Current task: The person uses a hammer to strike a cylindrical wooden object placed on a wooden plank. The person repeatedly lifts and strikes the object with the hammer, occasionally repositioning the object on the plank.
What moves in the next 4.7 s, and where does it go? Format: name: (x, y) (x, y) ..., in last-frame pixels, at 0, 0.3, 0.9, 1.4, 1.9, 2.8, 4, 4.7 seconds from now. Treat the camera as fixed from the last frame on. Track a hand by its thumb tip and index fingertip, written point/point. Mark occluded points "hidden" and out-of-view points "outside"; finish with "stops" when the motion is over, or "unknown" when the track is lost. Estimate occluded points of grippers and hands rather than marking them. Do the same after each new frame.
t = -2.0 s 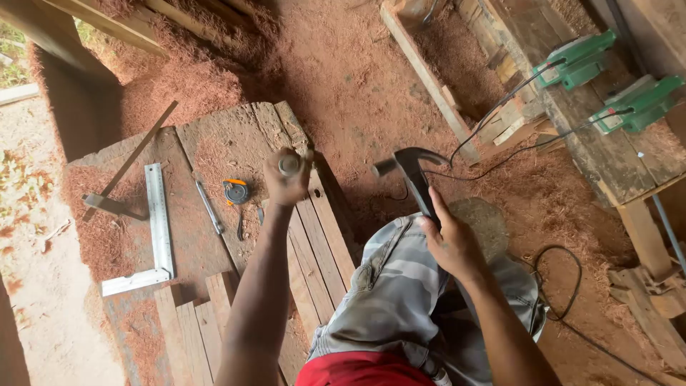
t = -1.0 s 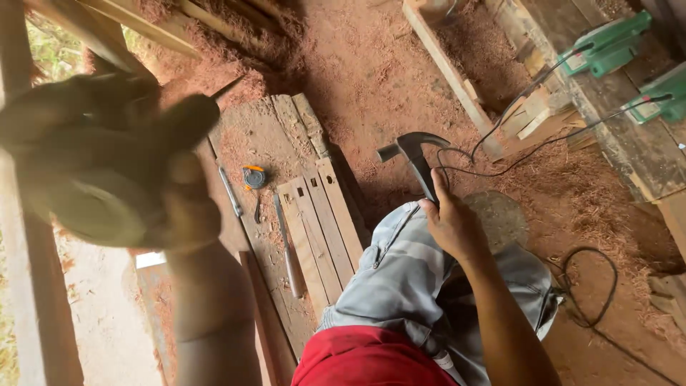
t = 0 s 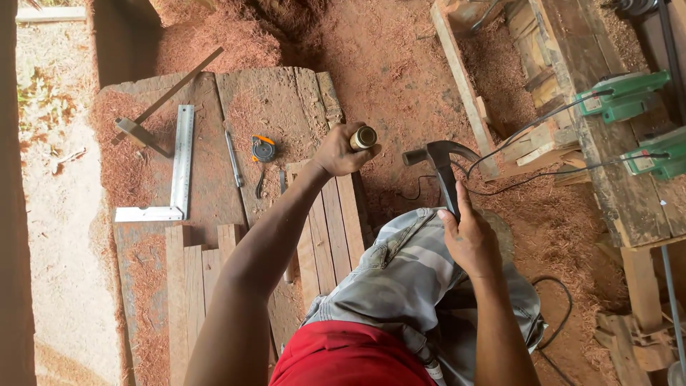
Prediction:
black claw hammer: (448, 188) (448, 191) (448, 192) (450, 190) (487, 145) (373, 165) (441, 184) (441, 176)
wide chisel with metal-ringed handle: (357, 142) (356, 142) (359, 133) (358, 129) (357, 122) (333, 134) (334, 131) (323, 141)
left hand: (376, 150)/(370, 145) (375, 148)/(370, 145) (377, 140)/(376, 131) (374, 139)/(374, 132) (374, 132)/(370, 127) (361, 138)/(362, 135) (342, 124)/(331, 130) (336, 145)/(324, 149)
right hand: (442, 211)/(462, 179) (441, 212)/(461, 180) (442, 214)/(462, 183) (442, 213)/(463, 183) (470, 172)/(510, 129) (377, 193)/(389, 154) (433, 199)/(452, 172) (434, 195)/(452, 169)

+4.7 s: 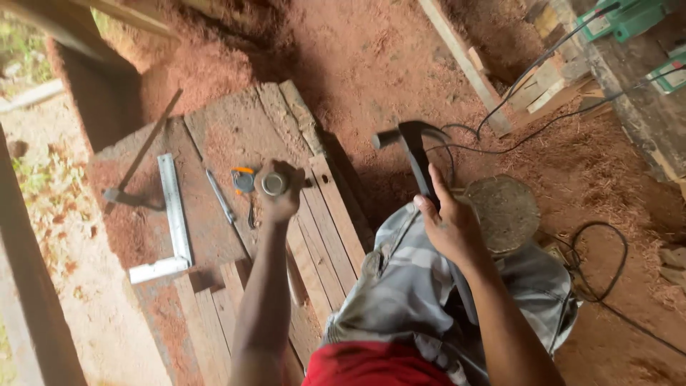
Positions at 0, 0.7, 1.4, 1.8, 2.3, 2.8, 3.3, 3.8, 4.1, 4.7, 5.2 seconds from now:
wide chisel with metal-ringed handle: (275, 184) (272, 182) (170, 212) (236, 238) (247, 251) stops
narrow chisel with wooden handle: (295, 277) (295, 277) (295, 277) (295, 277) (295, 277) (295, 277) (272, 275) (218, 230) (227, 163) (238, 153) (311, 127)
left hand: (306, 166)/(295, 174) (298, 167)/(290, 173) (176, 209)/(174, 221) (262, 267)/(271, 256) (286, 293)/(289, 275) (285, 294)/(288, 284) (285, 290)/(298, 275) (258, 205)/(243, 192) (271, 140)/(273, 139) (290, 133)/(287, 137) (353, 113)/(341, 120)

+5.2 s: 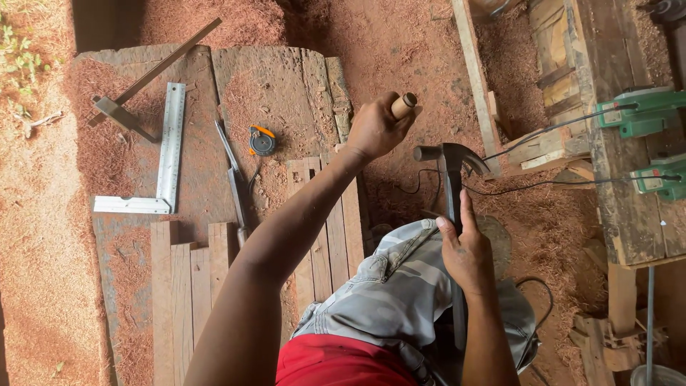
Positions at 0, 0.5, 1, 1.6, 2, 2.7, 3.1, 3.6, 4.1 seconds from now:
black claw hammer: (454, 198) (453, 199) (459, 197) (448, 159) (407, 164) (405, 158) (393, 192) (464, 204) (454, 198)
narrow chisel with wooden handle: (392, 113) (392, 104) (387, 105) (380, 124) (369, 129) (343, 131) (332, 164) (353, 209) (343, 206)
left hand: (417, 111)/(399, 113) (417, 103)/(404, 108) (408, 107)/(400, 110) (400, 120)/(396, 126) (393, 124)/(387, 118) (366, 128)/(355, 135) (360, 142)/(354, 145) (363, 218)/(357, 220) (332, 210)/(336, 208)
right hand: (440, 216)/(467, 187) (441, 218)/(468, 190) (448, 214)/(473, 185) (442, 184)/(471, 137) (404, 186)/(425, 140) (399, 188)/(419, 139) (395, 222)/(407, 179) (454, 225)/(473, 194) (444, 221)/(463, 188)

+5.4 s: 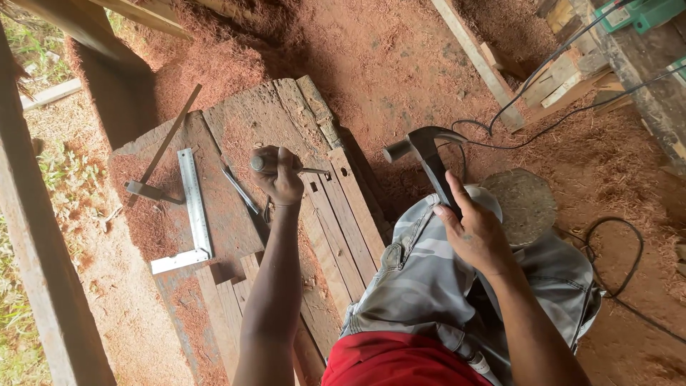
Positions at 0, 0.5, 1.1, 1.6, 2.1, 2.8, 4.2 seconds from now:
black claw hammer: (442, 182) (441, 183) (438, 186) (428, 200) (364, 202) (346, 198) (439, 190)
narrow chisel with wooden handle: (281, 166) (285, 165) (296, 169) (304, 178) (307, 188) hidden (286, 133)
left hand: (282, 148)/(281, 155) (289, 148)/(287, 152) (313, 149)/(308, 159) (323, 160)/(315, 168) (317, 169)/(323, 155) (332, 191)/(318, 180) (305, 117)/(294, 133)
right hand: (437, 208)/(449, 173) (436, 210)/(449, 174) (436, 214)/(450, 177) (420, 229)/(442, 189) (382, 240)/(377, 191) (362, 228)/(355, 190) (435, 215)/(452, 180)

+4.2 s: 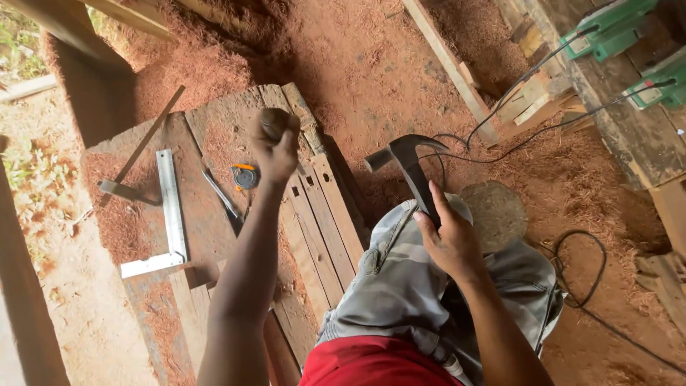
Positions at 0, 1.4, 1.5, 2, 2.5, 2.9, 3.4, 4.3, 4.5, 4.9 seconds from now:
black claw hammer: (421, 190) (424, 191) (425, 191) (411, 145) (439, 166) (380, 174) (408, 185) (423, 198) (434, 192) (416, 190)
narrow chisel with wooden handle: (275, 131) (335, 131) (336, 131) (329, 130) (326, 142) (315, 159) (318, 209) (281, 108) (287, 104) (278, 136)
left hand: (295, 117)/(283, 132) (350, 128)/(343, 133) (349, 128)/(344, 131) (341, 125)/(334, 129) (342, 143)/(335, 137) (331, 151)/(332, 142) (341, 194)/(327, 202) (273, 97)/(285, 100) (293, 108)/(286, 106) (288, 131)/(283, 130)
right hand: (418, 214)/(434, 181) (419, 216)/(437, 184) (419, 216)/(438, 184) (405, 179)/(427, 139) (423, 197)/(460, 153) (383, 208)/(395, 163) (408, 220)/(418, 181) (421, 229)/(436, 196) (428, 220)/(448, 188) (415, 220)/(427, 184)

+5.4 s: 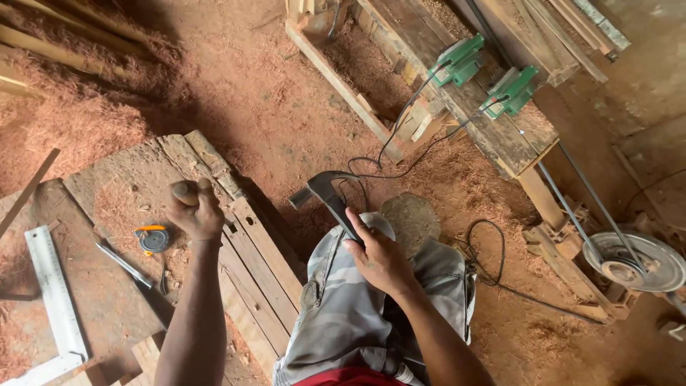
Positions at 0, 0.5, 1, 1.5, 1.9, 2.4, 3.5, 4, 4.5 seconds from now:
black claw hammer: (343, 217) (344, 214) (350, 215) (352, 217) (350, 219) (345, 218) (335, 214) (327, 228) (346, 220)
narrow chisel with wooden handle: (191, 196) (201, 160) (196, 173) (201, 164) (168, 148) (184, 181) (194, 146) (138, 198) (173, 196)
left hand: (201, 179)/(197, 200) (220, 144)/(213, 154) (202, 169)/(203, 168) (194, 155)/(203, 153) (174, 133)/(180, 145) (203, 163)/(195, 173) (186, 150)/(186, 159) (114, 182)/(138, 178) (193, 188)/(178, 183)
right hand: (347, 243)/(351, 207) (347, 240)/(353, 205) (352, 242)/(359, 206) (352, 245)/(361, 209) (351, 246)/(359, 210) (347, 246)/(354, 210) (342, 244)/(343, 211) (333, 255)/(333, 220) (353, 251)/(355, 216)

